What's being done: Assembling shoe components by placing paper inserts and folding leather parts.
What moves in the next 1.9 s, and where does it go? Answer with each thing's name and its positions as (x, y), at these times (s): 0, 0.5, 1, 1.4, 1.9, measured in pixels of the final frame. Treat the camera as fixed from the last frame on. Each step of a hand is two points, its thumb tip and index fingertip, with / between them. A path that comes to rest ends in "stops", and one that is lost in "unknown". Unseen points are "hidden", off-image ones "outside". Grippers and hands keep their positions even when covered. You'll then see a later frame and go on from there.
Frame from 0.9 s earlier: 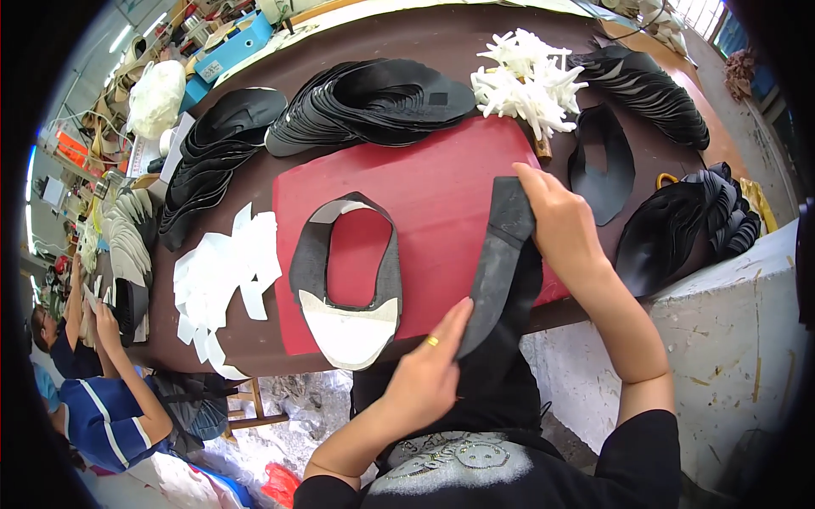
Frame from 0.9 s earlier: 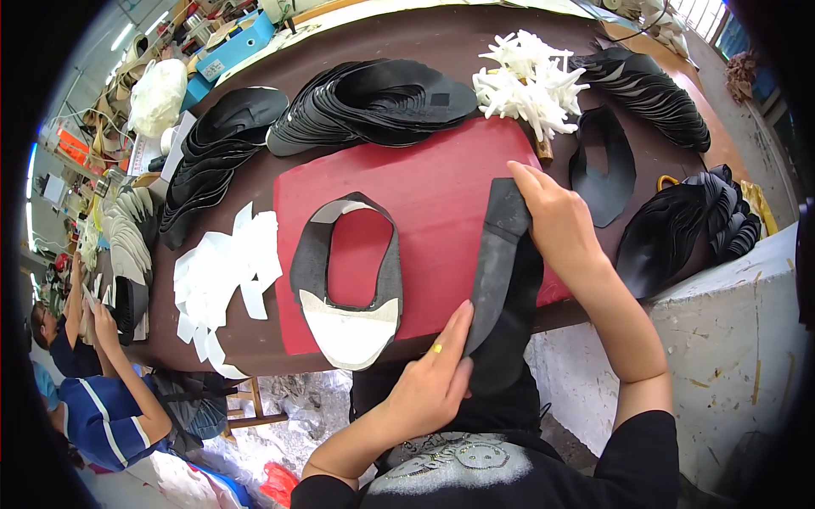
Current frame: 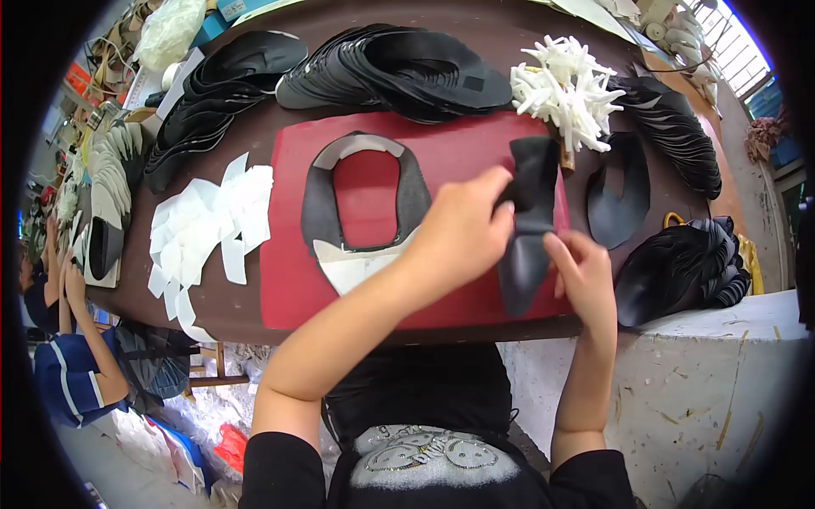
black leather shoe upper: (530, 223) (353, 232) (355, 255) stops
left hand: (496, 210)/(502, 193) (305, 215)/(307, 192) (321, 262)/(305, 241) (324, 264)/(306, 250) (319, 263)/(301, 252)
right hand: (551, 236)/(553, 249) (410, 201)/(419, 175) (394, 259)/(398, 241) (393, 263)/(401, 246) (394, 262)/(408, 251)

